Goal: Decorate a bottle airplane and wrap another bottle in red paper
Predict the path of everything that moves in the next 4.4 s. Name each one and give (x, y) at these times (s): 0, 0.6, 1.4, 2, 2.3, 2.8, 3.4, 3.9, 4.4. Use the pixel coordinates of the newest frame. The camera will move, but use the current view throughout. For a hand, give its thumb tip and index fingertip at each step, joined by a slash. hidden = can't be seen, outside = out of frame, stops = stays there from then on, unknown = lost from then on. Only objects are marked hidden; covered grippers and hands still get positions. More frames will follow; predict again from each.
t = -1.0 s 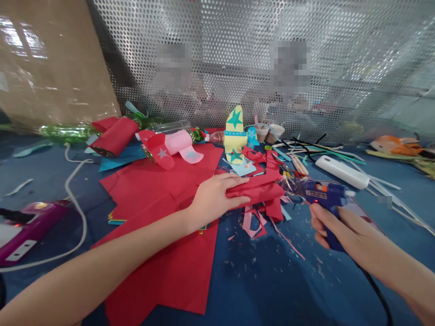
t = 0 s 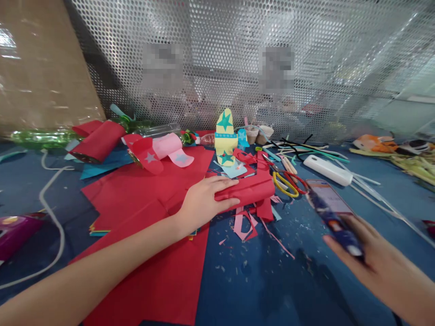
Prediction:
blue hot glue gun: (314, 224) (307, 251) stops
left hand: (237, 200)/(237, 182) (237, 198)/(237, 181) (238, 197)/(238, 183) (237, 198)/(239, 185) (238, 202)/(238, 183) (225, 214)/(238, 179) (230, 210)/(238, 183) (231, 212)/(235, 174) (223, 210)/(230, 166)

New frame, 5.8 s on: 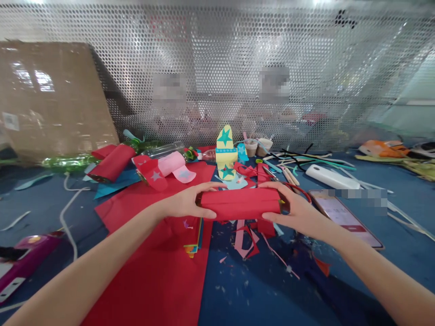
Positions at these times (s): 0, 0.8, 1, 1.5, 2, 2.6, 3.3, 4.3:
bottle wrapped in red paper: (239, 204) (242, 195) (232, 208) (239, 247) (248, 240) (236, 240) (237, 230) (243, 210)
left hand: (217, 218)/(225, 186) (211, 180)/(220, 174) (224, 194)/(227, 188) (249, 254)/(254, 208) (264, 305)/(269, 237) (230, 201)/(249, 206) (240, 206)/(242, 202) (254, 245)/(241, 190)
right hand: (264, 214)/(259, 188) (257, 212)/(255, 192) (248, 234)/(241, 207) (265, 230)/(254, 195) (266, 258)/(254, 203) (262, 220)/(249, 189) (251, 220)/(245, 196) (243, 240)/(242, 203)

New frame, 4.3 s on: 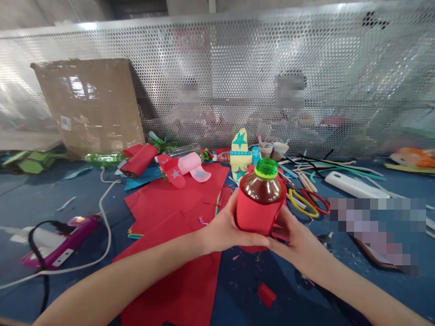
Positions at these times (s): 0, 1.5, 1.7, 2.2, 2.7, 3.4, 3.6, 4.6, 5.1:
bottle wrapped in red paper: (258, 208) (266, 209) (274, 212) (278, 207) (280, 206) (278, 204) (277, 203) (271, 190) (270, 193)
left hand: (270, 241)/(257, 189) (270, 254)/(263, 211) (274, 262)/(262, 209) (267, 240)/(264, 200) (267, 241)/(260, 199) (269, 240)/(255, 199) (265, 240)/(253, 195) (248, 213)/(237, 175) (252, 217)/(239, 173)
right hand: (258, 236)/(258, 203) (268, 213)/(262, 203) (277, 200)/(269, 201) (283, 192)/(277, 193) (286, 191)/(277, 189) (293, 194)/(279, 186) (301, 187)/(288, 182) (318, 175)/(308, 173) (308, 175)/(295, 177)

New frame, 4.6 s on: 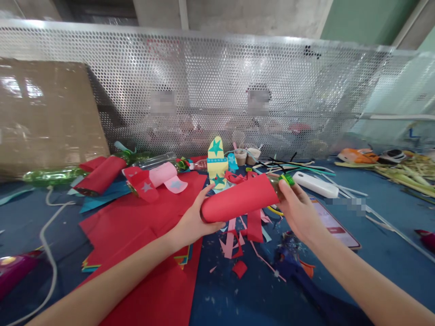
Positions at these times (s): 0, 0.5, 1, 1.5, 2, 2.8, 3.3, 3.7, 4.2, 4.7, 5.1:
bottle wrapped in red paper: (242, 197) (242, 200) (225, 196) (217, 209) (222, 219) (196, 190) (193, 193) stops
red paper strip: (254, 223) (254, 223) (254, 223) (254, 223) (254, 223) (248, 206) (228, 206) (218, 231) (218, 234) (222, 240) (230, 249)
left hand: (223, 223)/(212, 185) (225, 227)/(213, 183) (207, 206)/(206, 193) (190, 217)/(196, 183) (202, 245)/(214, 200) (195, 203)/(193, 176) (233, 235)/(236, 220) (234, 234)/(230, 209) (235, 241)/(231, 207) (234, 243)/(239, 218) (236, 240)/(238, 219)
right hand: (278, 180)/(273, 178) (274, 180)/(264, 182) (268, 184)/(262, 183) (253, 209)/(250, 199) (258, 204)/(255, 198) (255, 234)/(246, 223) (247, 224)/(239, 219) (251, 262)/(227, 267) (239, 268)/(225, 271) (241, 267)/(228, 271) (243, 303)/(243, 309)

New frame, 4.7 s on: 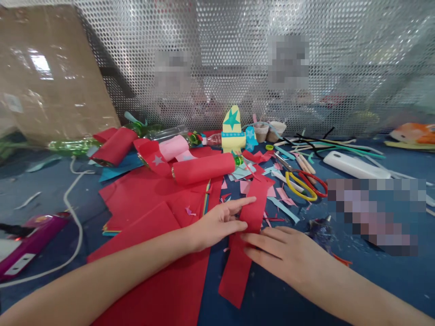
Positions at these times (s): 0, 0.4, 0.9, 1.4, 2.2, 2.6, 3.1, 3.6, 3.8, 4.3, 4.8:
blue hot glue gun: (321, 235) (321, 235) (338, 260) (333, 240) (333, 251) stops
red paper strip: (246, 234) (249, 242) (250, 244) (252, 245) (277, 221) (261, 150) (261, 150) (261, 150) (261, 150) (258, 146) hidden
light blue paper piece: (242, 170) (242, 170) (242, 170) (242, 170) (242, 170) (239, 172) (259, 171) (250, 210) stops
left hand: (252, 226)/(258, 198) (253, 223)/(255, 200) (251, 229)/(260, 204) (252, 233)/(260, 207) (247, 224)/(256, 210) (248, 222)/(251, 215) (247, 221)/(250, 211) (239, 216)/(251, 213) (241, 220)/(252, 220) stops
right hand: (260, 254)/(244, 254) (260, 290)/(259, 293) (327, 271)/(329, 244) (327, 243)/(326, 226) (275, 185)/(262, 176) (247, 179)/(240, 182) (266, 171)/(260, 168) (260, 196)/(256, 199) (261, 175)/(259, 173) (250, 165)/(250, 159) unknown

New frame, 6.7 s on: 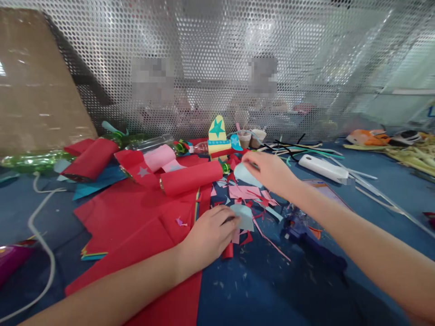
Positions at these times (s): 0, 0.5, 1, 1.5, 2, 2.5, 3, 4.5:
light blue paper piece: (243, 216) (239, 224) (236, 225) (235, 220) (237, 219) (233, 220) (223, 204) (209, 211)
light blue paper piece: (247, 175) (254, 220) (255, 226) (258, 215) (261, 203) (265, 200) (260, 218) (245, 230)
left hand: (235, 227)/(243, 221) (245, 241)/(240, 225) (246, 240)/(241, 220) (240, 232)/(237, 210) (234, 231)/(237, 202) (229, 216)/(231, 211) (224, 202)/(223, 194) (250, 269)/(253, 232)
right hand: (246, 165)/(242, 166) (262, 214)/(254, 204) (263, 220)/(253, 209) (266, 209)/(267, 202) (268, 202)/(264, 193) (265, 203)/(260, 189) (262, 216)/(263, 213) (244, 182)/(243, 177)

